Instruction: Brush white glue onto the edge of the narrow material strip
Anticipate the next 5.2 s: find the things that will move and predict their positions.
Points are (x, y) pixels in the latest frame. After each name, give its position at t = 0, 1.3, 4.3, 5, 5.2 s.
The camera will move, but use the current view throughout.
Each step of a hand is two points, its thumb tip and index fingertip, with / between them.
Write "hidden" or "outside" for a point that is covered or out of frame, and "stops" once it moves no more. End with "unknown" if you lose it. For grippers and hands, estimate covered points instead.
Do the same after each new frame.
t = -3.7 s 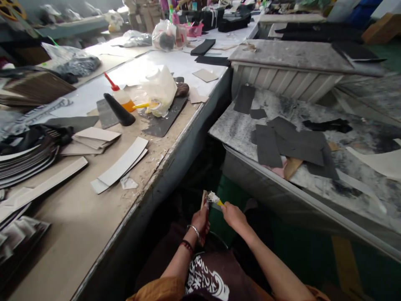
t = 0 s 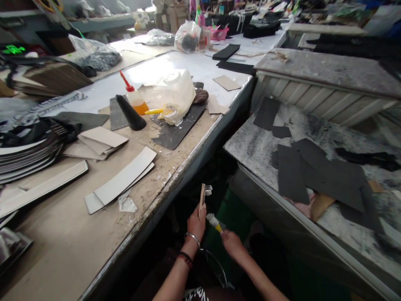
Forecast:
red-backed wooden wire brush: (202, 201) (211, 205) (207, 196) (207, 199) (203, 196)
yellow-handled glue brush: (217, 227) (228, 204) (228, 205) (238, 187) (227, 210)
left hand: (206, 205)/(205, 203) (213, 210)/(213, 206) (212, 210)/(208, 195) (207, 208)/(206, 197) (206, 204)/(206, 195)
right hand: (219, 212)/(221, 218) (233, 215)/(232, 215) (234, 220)/(239, 231) (238, 206)/(240, 213) (234, 209)/(237, 214)

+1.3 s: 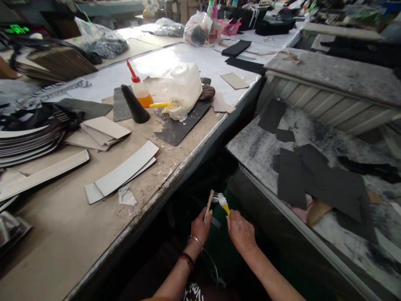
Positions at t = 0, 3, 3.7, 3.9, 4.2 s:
red-backed wooden wire brush: (209, 207) (207, 198) (207, 200) (203, 197) (201, 197)
yellow-handled glue brush: (226, 207) (227, 208) (238, 191) (225, 213) (221, 218)
left hand: (211, 212)/(210, 207) (211, 212)/(208, 197) (206, 210)/(206, 198) (205, 206)/(205, 197) (204, 203)/(204, 195)
right hand: (230, 218)/(229, 218) (233, 224)/(236, 235) (237, 210)/(238, 217) (232, 212)/(235, 217) (230, 212)/(234, 215)

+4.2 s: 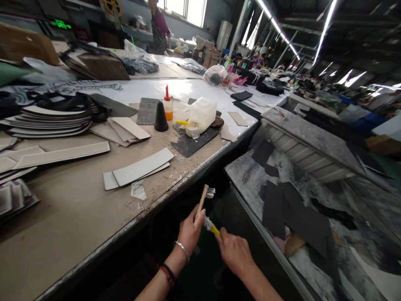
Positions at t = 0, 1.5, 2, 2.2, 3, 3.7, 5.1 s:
red-backed wooden wire brush: (202, 205) (211, 204) (205, 206) (204, 205) (206, 202) (207, 208) (209, 210)
yellow-handled glue brush: (214, 230) (230, 209) (221, 232) (234, 216) (236, 216) (241, 210) (227, 226)
left hand: (205, 210)/(203, 204) (211, 212)/(210, 207) (206, 211)/(206, 205) (205, 213)/(204, 205) (207, 210)/(206, 202) (209, 215)/(207, 207) (210, 218)/(207, 210)
right hand: (224, 225)/(226, 229) (232, 219)/(232, 233) (228, 231)/(229, 238) (237, 227)/(238, 235) (238, 228)/(238, 218) (242, 220)/(242, 215) (243, 227)/(234, 220)

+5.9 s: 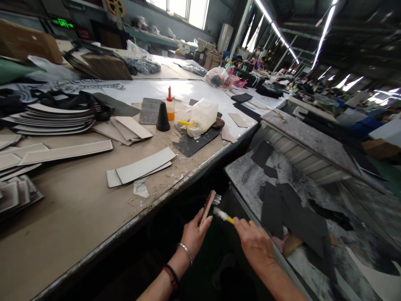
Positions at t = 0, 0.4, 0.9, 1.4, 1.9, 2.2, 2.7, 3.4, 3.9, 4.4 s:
red-backed wooden wire brush: (207, 210) (207, 208) (212, 210) (210, 213) (212, 212) (210, 214) (210, 220) (212, 213) (208, 211) (215, 216)
yellow-handled glue brush: (229, 219) (240, 216) (236, 217) (245, 214) (218, 247) (233, 217) (236, 227) (232, 235) (245, 223) (246, 217)
left hand: (209, 219)/(205, 210) (208, 217)/(204, 208) (214, 224)/(209, 211) (212, 222)/(208, 211) (213, 223)/(209, 212) (212, 224)/(208, 213) (213, 227)/(209, 217) (212, 223)/(209, 214) (210, 220)/(206, 210) (216, 228)/(211, 213)
right hand: (243, 222)/(234, 216) (246, 226)/(242, 219) (246, 226)/(243, 217) (248, 227)/(247, 219) (233, 248)/(228, 241) (242, 231)/(239, 224) (243, 232)/(240, 224) (244, 235)/(240, 228) (250, 234)/(248, 226) (251, 229)/(249, 216)

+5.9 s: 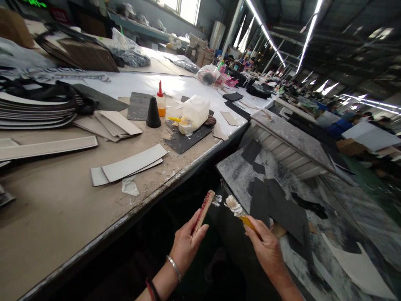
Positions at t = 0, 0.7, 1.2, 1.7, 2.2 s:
yellow-handled glue brush: (243, 218) (230, 229) (239, 208) (211, 239) (247, 215)
right hand: (246, 225)/(243, 216) (236, 235)/(232, 225) (240, 223)/(237, 215) (233, 232)/(224, 225) (248, 221)/(248, 211)

